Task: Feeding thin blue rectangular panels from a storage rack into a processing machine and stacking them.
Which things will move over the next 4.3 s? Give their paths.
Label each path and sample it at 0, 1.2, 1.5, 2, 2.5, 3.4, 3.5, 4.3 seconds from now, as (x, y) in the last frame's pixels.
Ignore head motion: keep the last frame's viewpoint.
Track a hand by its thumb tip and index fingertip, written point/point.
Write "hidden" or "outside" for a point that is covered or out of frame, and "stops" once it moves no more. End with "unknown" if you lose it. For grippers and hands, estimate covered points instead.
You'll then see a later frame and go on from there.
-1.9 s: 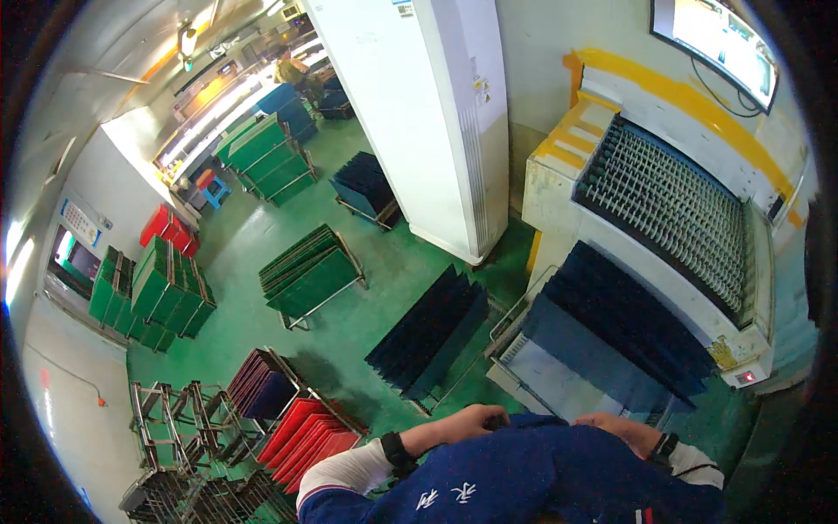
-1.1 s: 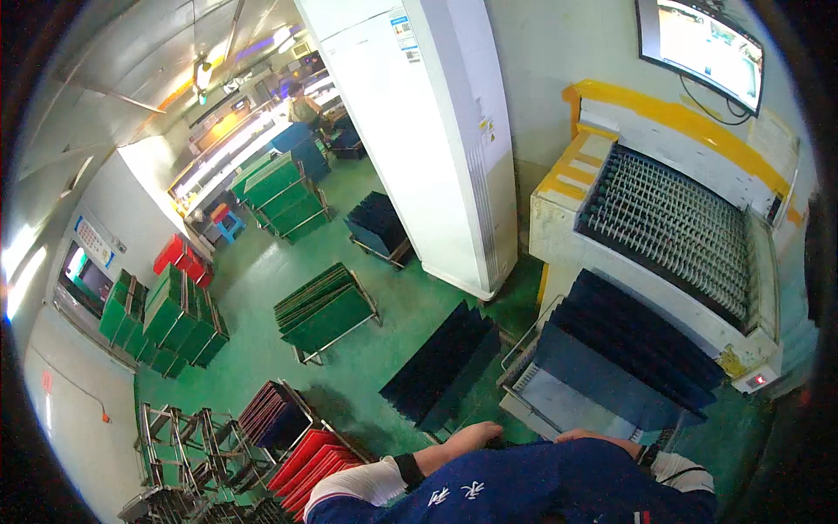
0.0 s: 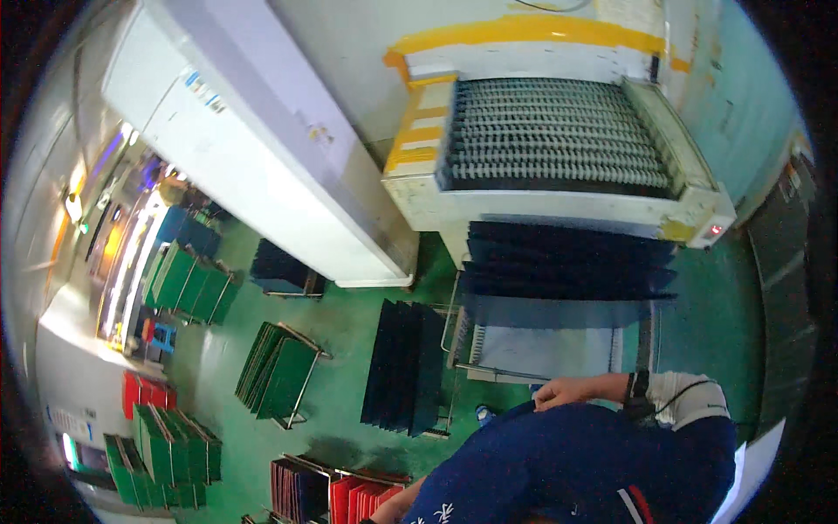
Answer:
thin blue rectangular panel: (560, 310) (560, 310) (547, 309) (546, 310) (547, 310) (575, 157) (572, 156) (557, 127)
left hand: (455, 501)/(465, 476) (492, 430)/(499, 422) (498, 430)/(498, 417) (501, 430)/(501, 422) (500, 424)/(505, 421) (481, 428)/(481, 429) (479, 427)/(481, 428) (467, 443)/(462, 445)
right hand: (537, 412)/(540, 414) (553, 314)/(554, 302) (562, 313)/(566, 306) (563, 311)/(565, 299) (565, 310)/(568, 300) (663, 196)/(657, 192) (661, 196)/(654, 191) (586, 152)/(582, 153)

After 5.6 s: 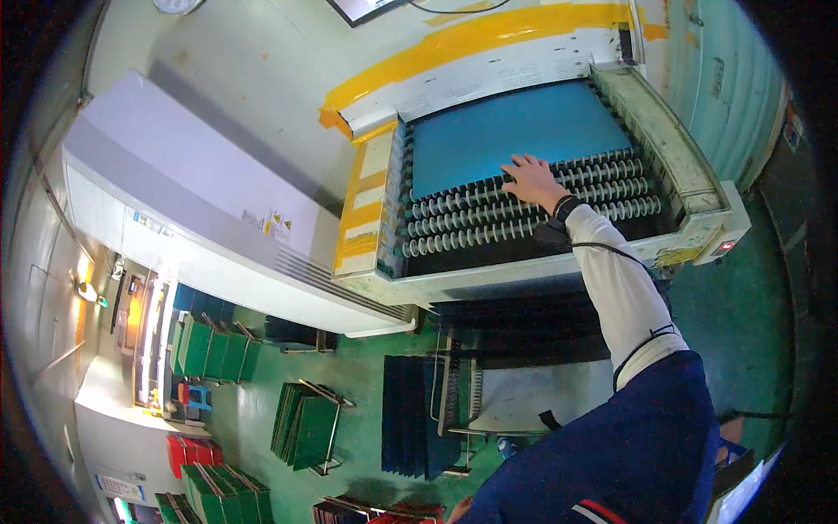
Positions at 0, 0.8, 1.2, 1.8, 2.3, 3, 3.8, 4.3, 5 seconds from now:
thin blue rectangular panel: (513, 134) (498, 141) (498, 141) (498, 141) (498, 141) (498, 141) (498, 141) (498, 141) hidden
thin blue rectangular panel: (540, 358) (540, 358) (540, 358) (540, 358) (540, 358) (540, 358) (540, 358) (516, 387) (531, 377)
left hand: (478, 489)/(478, 490) (465, 479)/(465, 480) (462, 483)/(464, 481) (463, 490)/(466, 490) (474, 491)/(480, 495) (491, 478)/(489, 477) (473, 520)/(490, 494) (449, 523)/(455, 518) outside/(473, 506)
right hand: (506, 188)/(506, 165) (522, 378)/(517, 365) (528, 401)/(522, 382) (525, 395)/(515, 378) (529, 393)/(515, 371) (529, 390)/(515, 368) (518, 387)/(505, 366) (511, 387)/(505, 376) (524, 391)/(523, 375)

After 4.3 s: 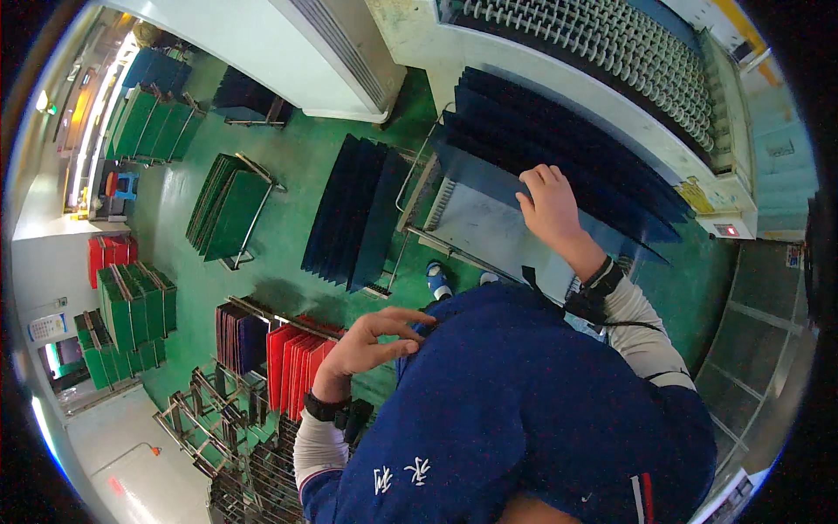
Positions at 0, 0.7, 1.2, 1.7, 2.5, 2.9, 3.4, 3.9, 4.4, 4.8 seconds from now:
left hand: (415, 352)/(423, 344) (445, 367)/(473, 329) (382, 375)/(413, 376) (483, 349)/(507, 326) (434, 372)/(451, 360) (407, 371)/(405, 369) (464, 362)/(482, 327) (435, 370)/(443, 359) (453, 358)/(465, 320) (502, 358)/(524, 328)
right hand: (526, 197)/(526, 180) (533, 211)/(540, 192) (542, 201)/(551, 203) (543, 193)/(553, 195) (543, 193)/(553, 194) (545, 194)/(553, 194) (543, 193)/(553, 194) (544, 191)/(555, 193) (546, 186)/(557, 186) (547, 190)/(555, 182)

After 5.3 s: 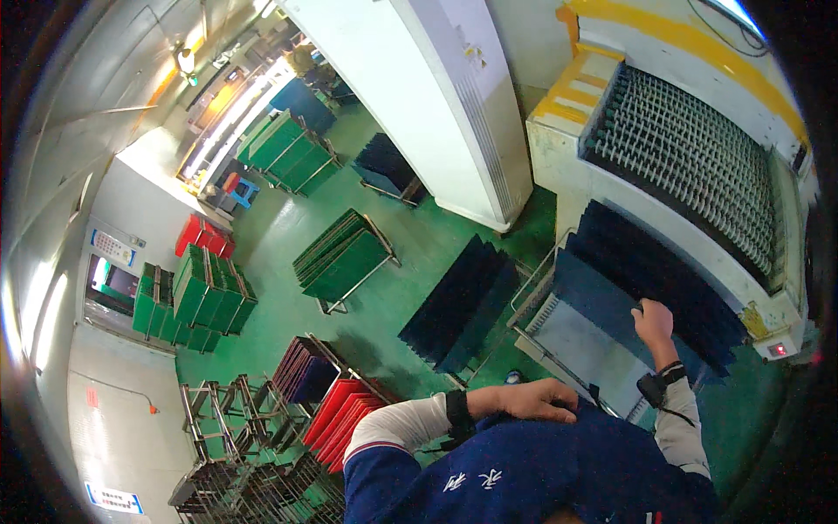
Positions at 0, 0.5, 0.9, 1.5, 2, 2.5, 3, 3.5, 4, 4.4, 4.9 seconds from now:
left hand: (568, 424)/(568, 417) (510, 429)/(569, 409) (520, 429)/(558, 418) (503, 424)/(518, 415) (530, 410)/(544, 414) (549, 404)/(550, 428) (544, 405)/(541, 428) (559, 418)/(552, 429) (560, 418)/(557, 426) (565, 425)/(551, 426) (572, 419)/(557, 425)

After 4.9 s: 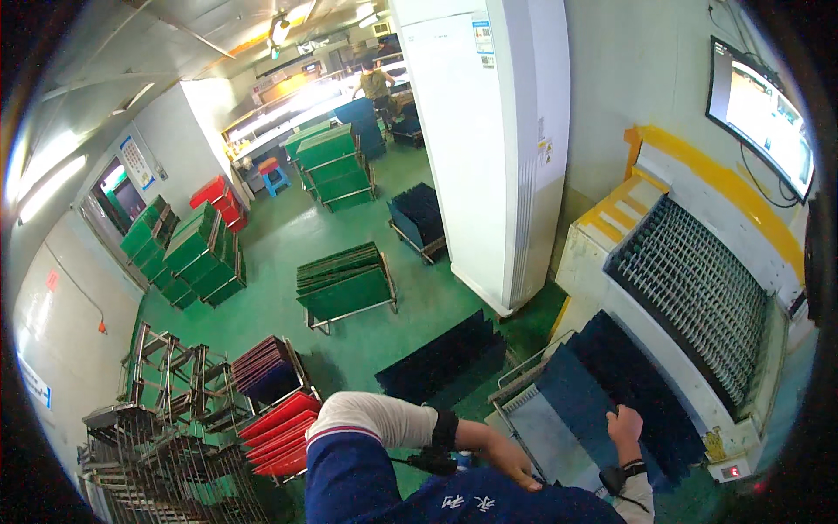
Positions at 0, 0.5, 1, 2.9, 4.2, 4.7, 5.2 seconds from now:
thin blue rectangular panel: (585, 411) (588, 409) (590, 417) (712, 268) stops
left hand: (537, 487)/(517, 494) (538, 484)/(523, 490) (537, 489)/(540, 496) unknown
right hand: (609, 417)/(618, 414) (610, 417)/(618, 415) (603, 424)/(612, 421) (713, 320)/(705, 319) (696, 307)/(704, 298) (616, 407)/(619, 398) (623, 418)/(634, 412)

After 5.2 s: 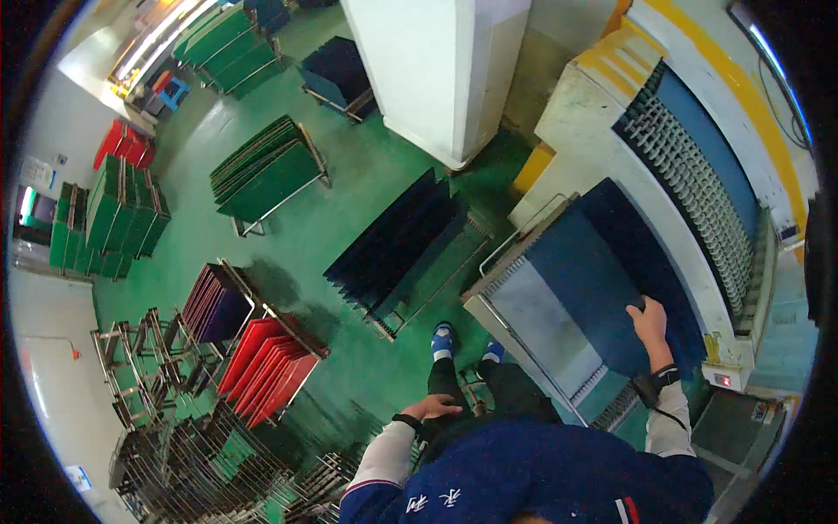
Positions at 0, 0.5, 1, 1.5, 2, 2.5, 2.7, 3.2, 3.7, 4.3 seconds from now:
thin blue rectangular panel: (596, 291) (593, 288) (593, 289) (600, 289) (619, 289) (718, 247) (741, 202) (721, 213) (709, 213) (709, 207)
left hand: (462, 409)/(453, 400) (465, 410)/(459, 391) (460, 402)/(451, 381) (460, 397)/(451, 377) (458, 395)/(450, 374) (444, 389)/(437, 373) stops
right hand: (630, 311)/(639, 303) (631, 309)/(641, 300) (630, 299)/(641, 287) (631, 286)/(645, 263) (665, 282)/(669, 261) (779, 299)/(777, 282) (769, 293)/(769, 282) (717, 274)/(717, 272) (704, 259)/(694, 255) (699, 253)/(687, 250)

